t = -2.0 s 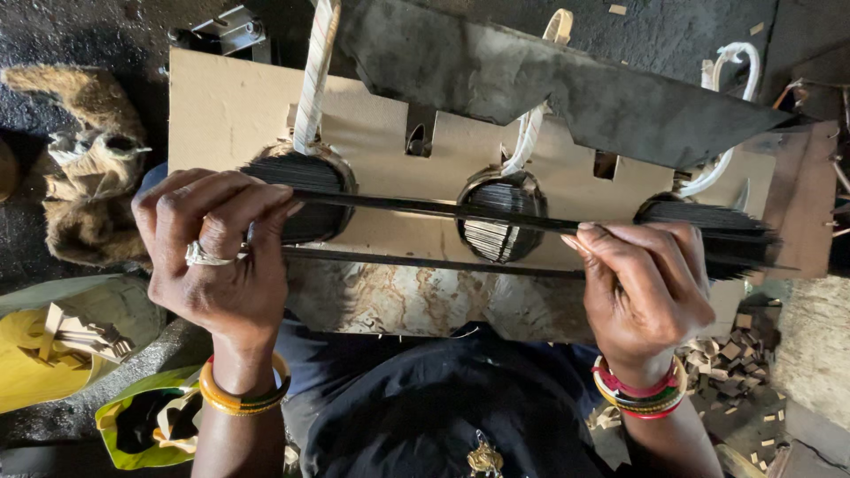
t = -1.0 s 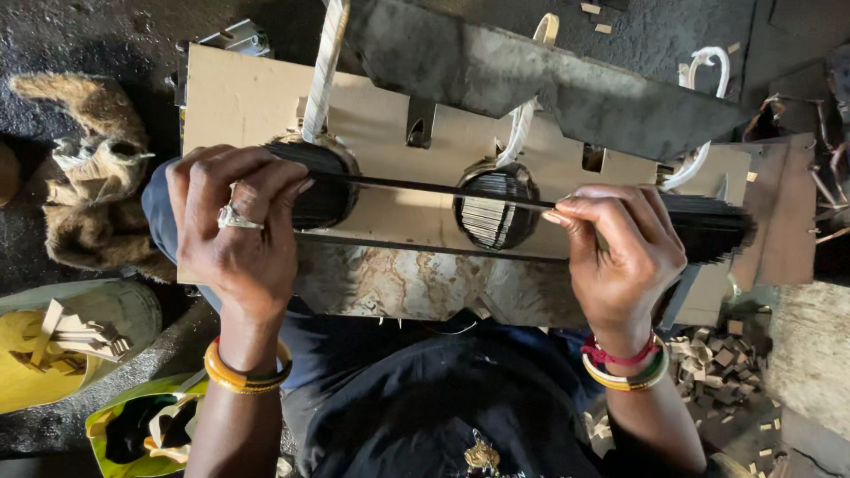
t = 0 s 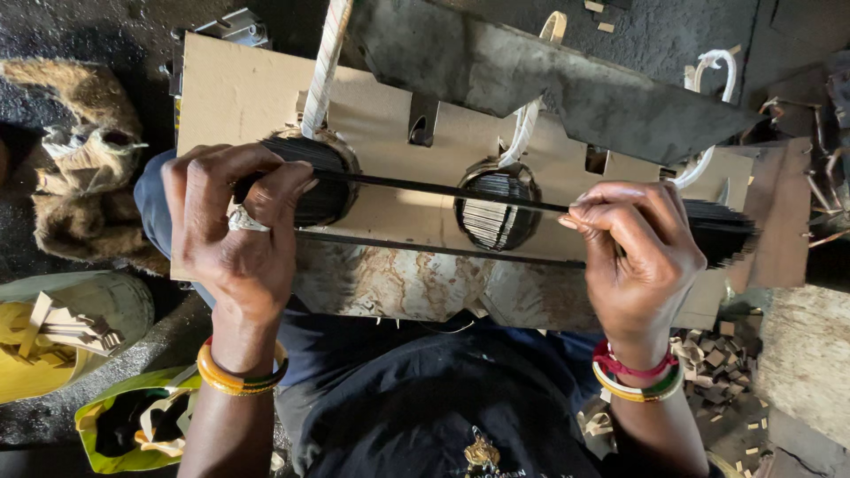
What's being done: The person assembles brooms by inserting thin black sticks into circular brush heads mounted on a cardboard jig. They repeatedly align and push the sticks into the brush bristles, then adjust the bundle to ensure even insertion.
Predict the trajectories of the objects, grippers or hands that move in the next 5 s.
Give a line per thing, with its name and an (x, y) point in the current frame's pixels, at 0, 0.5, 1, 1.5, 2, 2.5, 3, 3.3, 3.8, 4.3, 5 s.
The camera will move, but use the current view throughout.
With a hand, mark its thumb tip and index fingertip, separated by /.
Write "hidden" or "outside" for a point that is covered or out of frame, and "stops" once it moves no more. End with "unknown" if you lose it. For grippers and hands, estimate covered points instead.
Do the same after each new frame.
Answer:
thin notched metal sheet: (489, 198) (489, 195) (491, 196) (490, 197) (491, 194) (508, 197) (520, 198) (510, 198) (510, 198) (510, 198) hidden
thin notched metal sheet: (458, 281) (458, 281) (458, 281) (458, 281) (458, 281) (458, 281) (458, 281) (458, 281) (485, 279) (485, 279) (466, 302)
left hand: (309, 176)/(301, 167) (331, 177)/(332, 170) (329, 175)/(333, 174) (331, 193)/(338, 174) (342, 215)/(342, 174) (371, 245)/(351, 187) (383, 221)/(386, 184) (470, 322)/(468, 240) (463, 318)/(461, 255) (467, 322)/(460, 247) (413, 301)/(447, 287)
right hand: (579, 207)/(586, 215) (592, 207)/(595, 215) (580, 206)/(594, 214) (581, 213)/(585, 211) (601, 227)/(591, 222) (635, 226)/(633, 213) (612, 242)/(611, 223) (523, 311)/(542, 253) (502, 319)/(532, 257) (494, 312)/(532, 254) (604, 311)/(604, 285)

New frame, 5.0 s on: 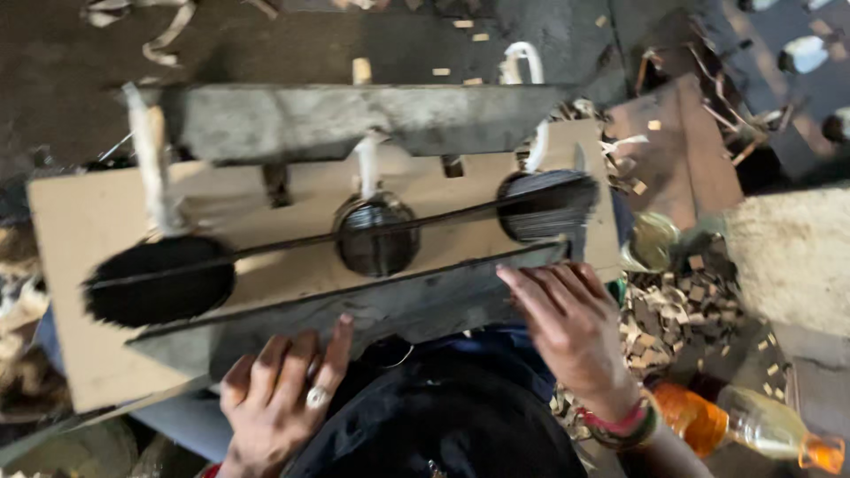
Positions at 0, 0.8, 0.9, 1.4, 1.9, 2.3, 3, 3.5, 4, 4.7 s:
thin notched metal sheet: (379, 325) (366, 242) (364, 241) (369, 233) (363, 234) (367, 233) (369, 233) (373, 242) (364, 237) (357, 228)
left hand: (318, 343)/(342, 319) (370, 269)/(391, 215) (376, 277)/(396, 219) (382, 259)/(401, 203) (307, 245)/(273, 236) (301, 257)/(278, 251) (302, 261)/(272, 260) (312, 265)/(284, 253) (287, 247)/(268, 242) (219, 274)/(217, 260)
right hand: (519, 290)/(505, 267) (623, 185)/(617, 179) (627, 176)/(621, 174) (630, 182)/(620, 170) (632, 190)/(605, 172) (627, 196)/(607, 180) (625, 192)/(604, 178) (621, 187)/(597, 173) (565, 210)/(581, 171) (478, 213)/(420, 205)

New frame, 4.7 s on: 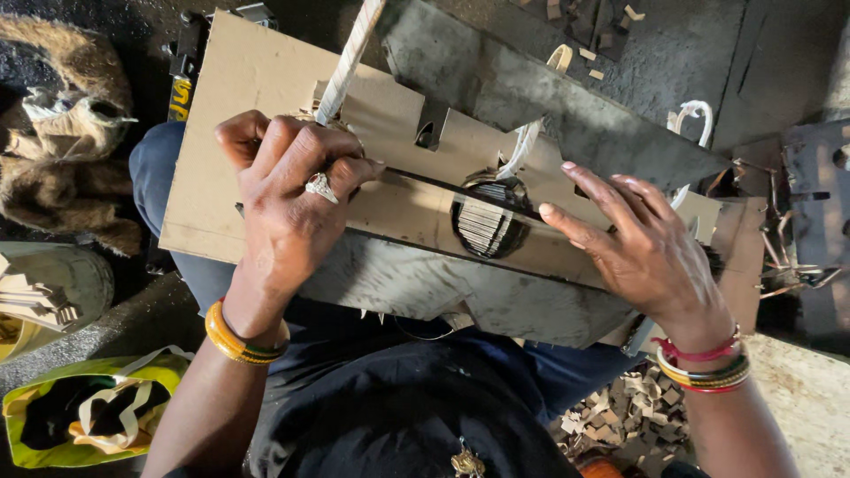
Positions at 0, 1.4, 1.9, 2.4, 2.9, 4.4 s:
thin notched metal sheet: (458, 281) (458, 281) (458, 281) (477, 286) (477, 289) (482, 219)
left hand: (358, 185)/(372, 173) (388, 244)/(397, 217) (449, 331)/(446, 259) (448, 331)/(448, 256) (444, 346)/(438, 277) (231, 122)/(235, 112)
right hand: (585, 235)/(545, 205) (547, 240)/(544, 214) (489, 323)/(515, 263) (492, 326)/(514, 269) (486, 325)/(517, 270) (547, 281)/(555, 262)

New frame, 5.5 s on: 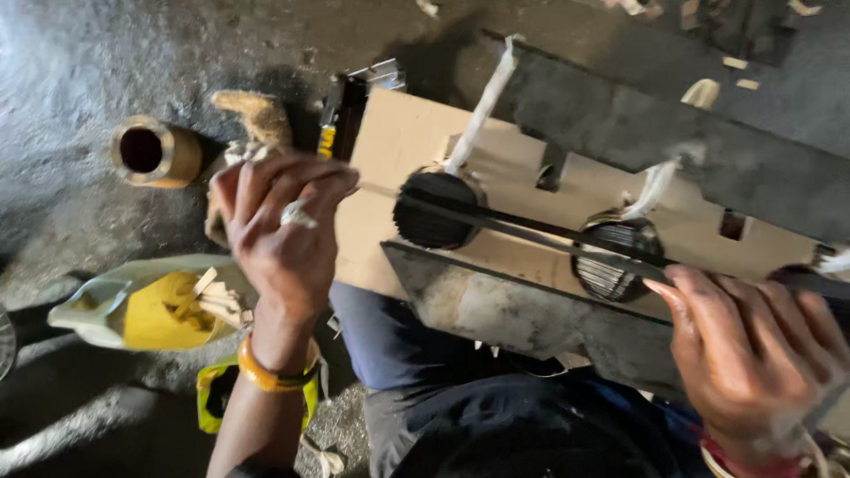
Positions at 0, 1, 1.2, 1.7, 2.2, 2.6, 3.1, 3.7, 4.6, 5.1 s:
thin notched metal sheet: (591, 255) (606, 245) (604, 242) (604, 241) (600, 235) (603, 236) (607, 245) (607, 242) (607, 242) hidden
left hand: (346, 175)/(352, 176) (362, 195)/(364, 200) (372, 187)/(370, 204) (471, 218)/(485, 198) (482, 214)/(492, 210) (498, 222)/(501, 212) (488, 217)/(491, 231) (539, 351)/(553, 284) (539, 344)/(555, 288) (552, 324)/(591, 316)
right hand: (668, 286)/(683, 272) (700, 270)/(698, 254) (686, 268)/(689, 254) (699, 263)/(711, 252) (715, 259)/(721, 273) (720, 259)/(718, 274) (707, 284)/(699, 273) (590, 355)/(628, 298) (586, 356)/(631, 311) (819, 376)/(818, 373)

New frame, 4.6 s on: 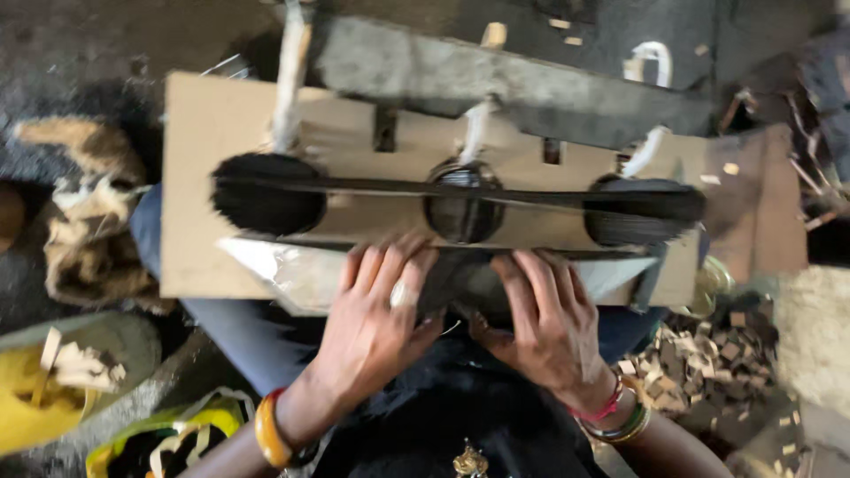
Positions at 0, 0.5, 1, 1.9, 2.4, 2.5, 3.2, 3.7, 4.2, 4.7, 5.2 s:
thin notched metal sheet: (460, 272) (451, 284) (500, 220) (493, 215) (495, 260) (505, 248) (468, 204) (466, 205) (465, 206) (470, 193) (451, 198)
left hand: (433, 309)/(431, 251) (433, 284)/(462, 267) (485, 241)/(523, 196) (491, 238)/(515, 206) (501, 279)/(514, 256) (491, 253)/(504, 233) (445, 215)/(446, 190) (445, 227)/(445, 195) (438, 216)/(439, 189) (374, 196)/(370, 185) (358, 208)/(366, 189)
right hand: (478, 310)/(503, 257) (659, 278)/(656, 275) (729, 217)/(728, 209) (734, 213)/(722, 211) (742, 219)/(717, 223) (741, 222)/(718, 224) (729, 232)/(707, 216) (725, 230)/(707, 216) (725, 230)/(701, 218) (641, 234)/(665, 173) (568, 210)/(517, 199)

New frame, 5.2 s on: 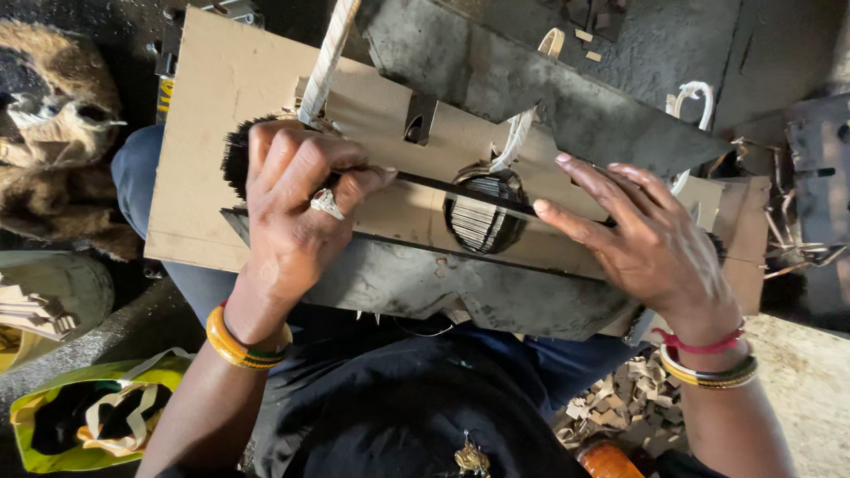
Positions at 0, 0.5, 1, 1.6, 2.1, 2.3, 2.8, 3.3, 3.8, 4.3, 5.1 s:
thin notched metal sheet: (481, 198) (477, 190) (474, 198) (492, 233) hidden hidden hidden hidden hidden hidden hidden
stack of notched metal sheets: (541, 84) (541, 84) (541, 84) (544, 88) (544, 266) (458, 298) (458, 282) stops
thin notched metal sheet: hidden hidden hidden hidden hidden hidden (467, 275) (474, 210) (491, 199) (488, 204) (485, 205)
left hand: (371, 190)/(386, 172) (352, 202)/(371, 164) (339, 189)/(356, 187) (398, 200)/(403, 155) (462, 315)/(519, 288) (365, 319)/(375, 299) (237, 233)/(224, 238) (201, 142)/(184, 124) (207, 133)/(208, 139) (226, 169)/(228, 158) (246, 158)/(242, 172)
right hand: (581, 224)/(535, 205) (565, 216)/(513, 198) (578, 197)/(505, 198) (549, 135)/(593, 54) (604, 308)/(649, 277) (519, 334)/(548, 313) (547, 333)/(548, 303) (536, 250)/(548, 239) (543, 223)/(566, 210) (543, 223)/(561, 214) (555, 223)/(564, 212)

